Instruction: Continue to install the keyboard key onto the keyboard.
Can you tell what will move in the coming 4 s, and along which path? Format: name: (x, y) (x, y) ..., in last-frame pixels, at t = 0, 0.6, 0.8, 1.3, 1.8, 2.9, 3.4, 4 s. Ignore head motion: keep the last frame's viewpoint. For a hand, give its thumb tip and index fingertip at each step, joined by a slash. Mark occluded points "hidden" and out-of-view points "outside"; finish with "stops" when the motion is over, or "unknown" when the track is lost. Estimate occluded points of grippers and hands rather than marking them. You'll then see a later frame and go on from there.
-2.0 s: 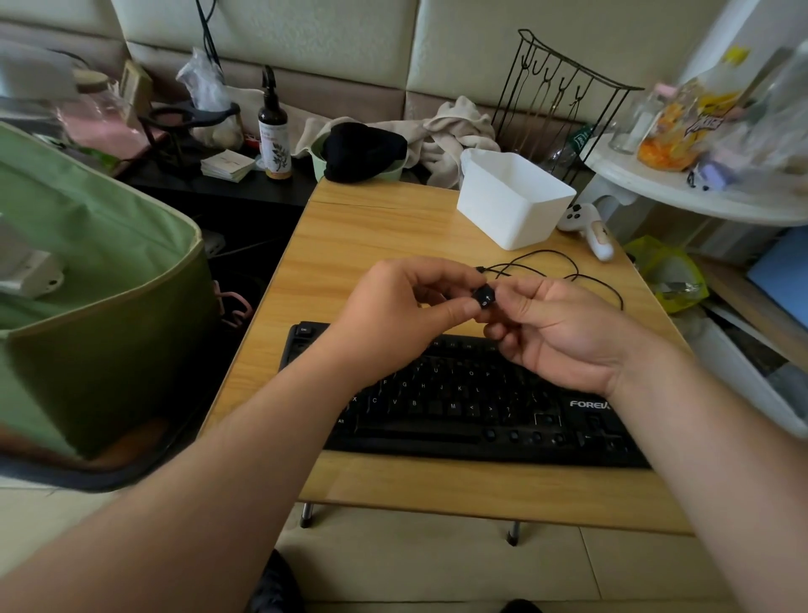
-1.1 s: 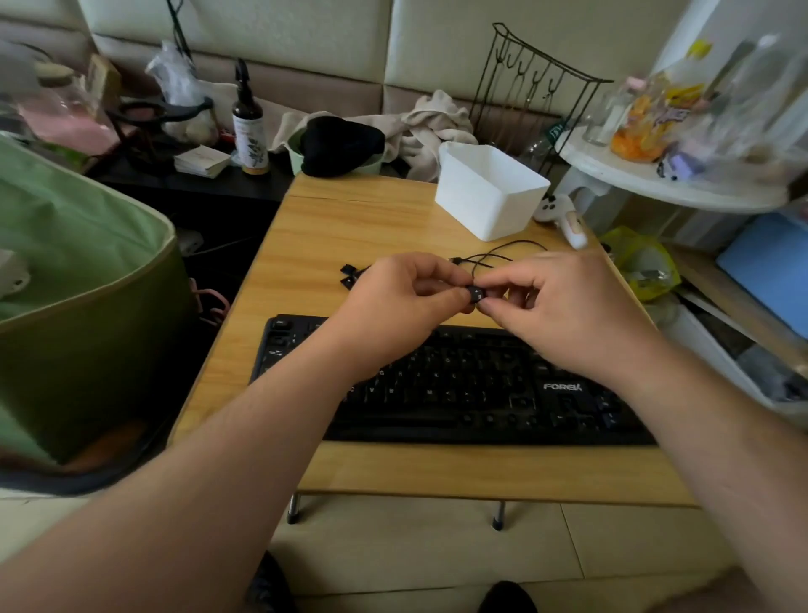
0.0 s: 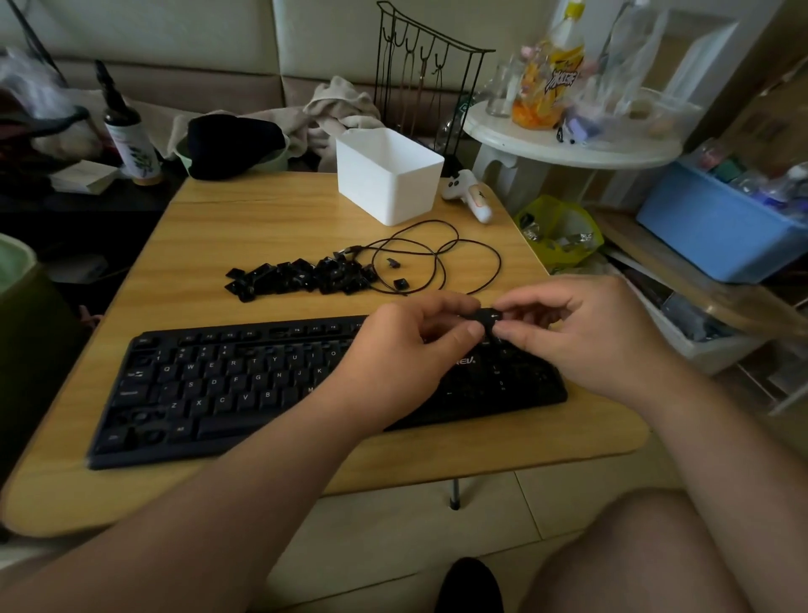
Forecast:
black keycap: (487, 320) (480, 321) (489, 326) (490, 322) (492, 319) (521, 351) (517, 355) hidden
left hand: (475, 328)/(480, 305) (471, 332)/(472, 313) (470, 329)/(490, 313) (479, 325)/(472, 284) (480, 316)/(471, 281) (489, 395)/(492, 371) (488, 394)/(491, 371) (436, 315)/(435, 317)
right hand: (496, 332)/(493, 301) (487, 334)/(482, 304) (493, 333)/(494, 320) (503, 321)/(492, 307) (500, 328)/(489, 302) (521, 354)/(511, 341) (518, 359)/(513, 353) (475, 302)/(472, 299)

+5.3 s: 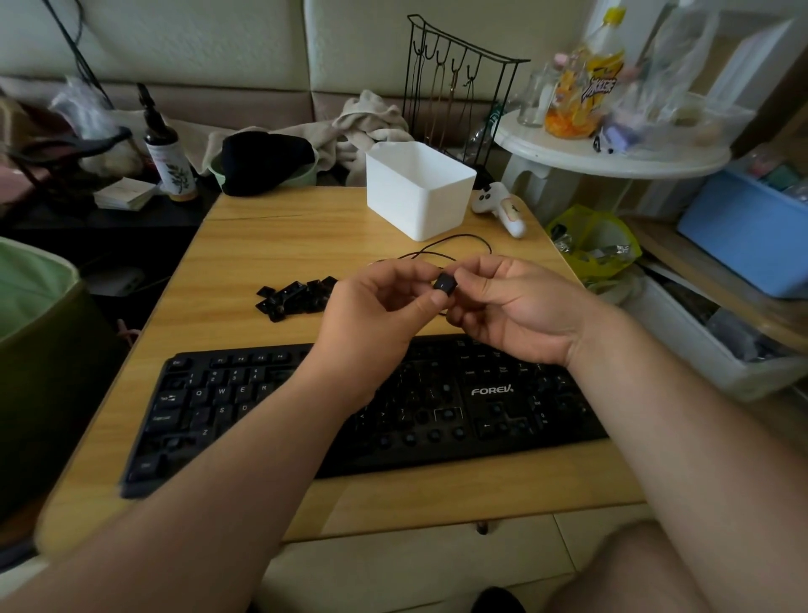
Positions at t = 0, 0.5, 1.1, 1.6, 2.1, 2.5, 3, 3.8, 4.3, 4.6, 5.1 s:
black keycap: (444, 283) (448, 300) (420, 298) (576, 326) (565, 348) (563, 349) (560, 345) hidden hidden hidden hidden
black keycap: (425, 282) (425, 282) (425, 282) (425, 282) (425, 282) (425, 282) (425, 282) (425, 282) (416, 280) (409, 278) (410, 280)
left hand: (441, 299)/(437, 278) (442, 313)/(437, 297) (413, 309)/(404, 291) (486, 368)/(503, 347) (498, 378)/(514, 360) (504, 388)/(520, 366) (501, 390)/(517, 372) (422, 322)/(436, 308) (395, 301)/(405, 290) (394, 286)/(403, 286) (394, 280)/(405, 292)
right hand: (452, 280)/(442, 277) (455, 299)/(444, 283) (427, 311)/(413, 288) (577, 336)/(573, 320) (566, 356)/(558, 348) (565, 352)/(562, 352) (558, 345)/(560, 345) (437, 276)/(430, 270) (420, 287)/(410, 285) (410, 293)/(396, 253) (415, 296)/(398, 258)

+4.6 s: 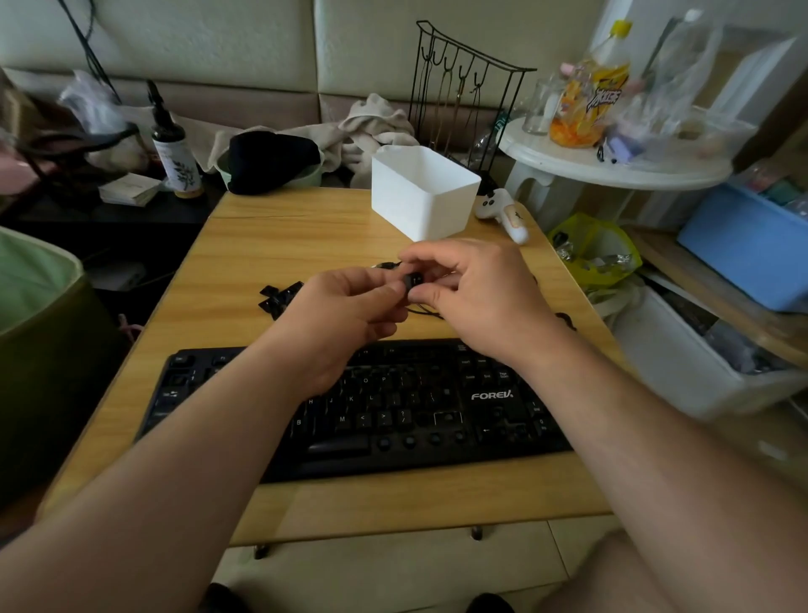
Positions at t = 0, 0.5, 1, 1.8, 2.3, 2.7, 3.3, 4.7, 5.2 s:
black keycap: (413, 281) (413, 283) (435, 288) (562, 348) (533, 387) (531, 388) (532, 386) (525, 385) (526, 383)
left hand: (397, 288)/(406, 288) (398, 282)/(408, 294) (422, 287)/(430, 305) (486, 358)/(502, 355) (500, 404)/(520, 382) (523, 416)/(533, 395) (517, 412)/(532, 386) (517, 419)/(530, 382) (519, 419)/(533, 381)
right hand: (413, 295)/(400, 256) (418, 299)/(403, 261) (444, 292)/(427, 268) (550, 358)/(542, 343) (528, 395)/(522, 383) (531, 394)/(523, 383) (529, 392)/(528, 383) (522, 378)/(524, 383) (519, 377)/(529, 376)

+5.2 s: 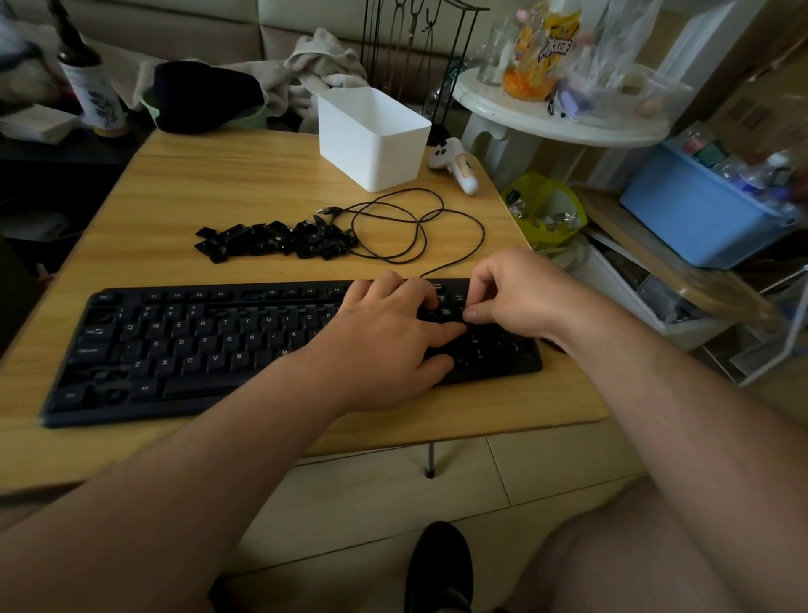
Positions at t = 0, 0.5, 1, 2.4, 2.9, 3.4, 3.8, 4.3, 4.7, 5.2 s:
black keycap: hidden hidden hidden hidden hidden hidden (312, 257) (322, 243) (333, 229) (346, 228)
black wired keyboard: (309, 344) (309, 344) (309, 344) (262, 348) (227, 351) (247, 349) stops
left hand: (456, 347)/(471, 314) (456, 346)/(471, 314) (457, 347)/(472, 317) (421, 374)/(427, 323) (396, 393)/(412, 322) (384, 329)/(389, 300) (290, 251)/(301, 241) (301, 257)/(317, 248) (325, 236)/(331, 210) (343, 241)/(335, 224)
right hand: (461, 314)/(469, 311) (465, 317)/(475, 318) (464, 322)/(475, 317) (439, 329)/(435, 264) (411, 284)/(412, 272) (349, 243)/(340, 234) (330, 256)/(316, 251) (334, 266)/(330, 260) (337, 234)/(328, 217) (349, 219)/(347, 220)

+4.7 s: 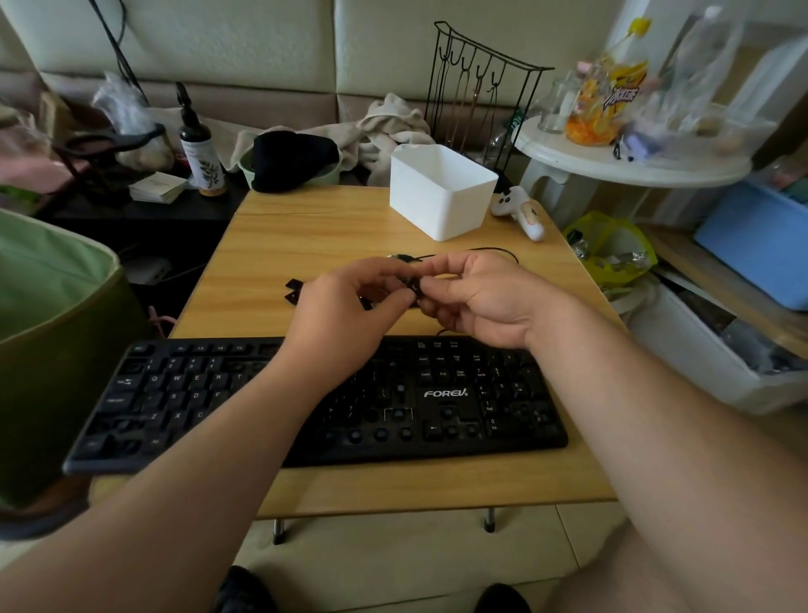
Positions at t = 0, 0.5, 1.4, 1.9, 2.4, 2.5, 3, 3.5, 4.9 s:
black keycap: (414, 287) (430, 289) (392, 285) (369, 337) (362, 344) (364, 346) hidden hidden hidden
black keycap: hidden hidden hidden hidden hidden hidden (381, 308) (360, 304) (405, 357)
left hand: (408, 294)/(414, 271) (427, 301)/(421, 286) (384, 294)/(391, 285) (316, 319)/(330, 308) (353, 334)/(359, 329) (361, 341)/(361, 339) (344, 323)/(347, 325) (332, 304)/(342, 296) (409, 372)/(393, 357)
right hand: (417, 291)/(409, 275) (435, 281)/(431, 281) (399, 295)/(395, 280) (368, 341)/(366, 337) (366, 352)/(363, 347) (370, 352)/(363, 348) (389, 303)/(380, 300) (359, 304)/(357, 299) (415, 370)/(396, 348)

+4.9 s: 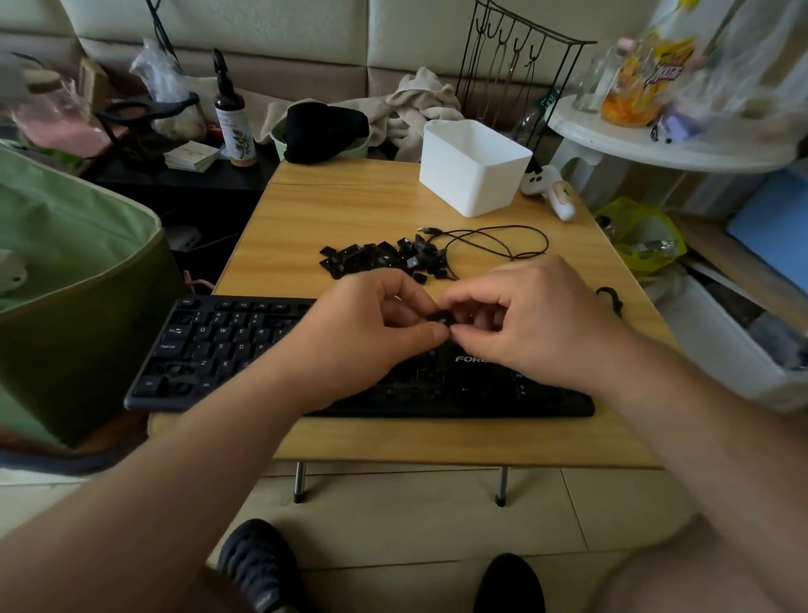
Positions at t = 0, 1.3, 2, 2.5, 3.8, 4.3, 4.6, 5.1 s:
black keycap: (443, 319) (437, 388) (437, 379) (438, 387) hidden hidden hidden hidden
black keycap: hidden hidden hidden hidden (410, 255) (421, 288) (422, 292) (488, 299)
left hand: (447, 333)/(431, 318) (431, 423)/(429, 379) (425, 418)/(421, 361) (425, 416)/(431, 377) (392, 301)/(396, 277) (417, 306)/(409, 269) (423, 307)/(410, 280) (474, 303)/(477, 291)
right hand: (452, 331)/(435, 310) (435, 395)/(436, 388) (438, 388)/(439, 378) (434, 400)/(441, 391) (412, 256)/(407, 245) (425, 279)/(415, 285) (421, 279)/(408, 279) (494, 312)/(481, 287)

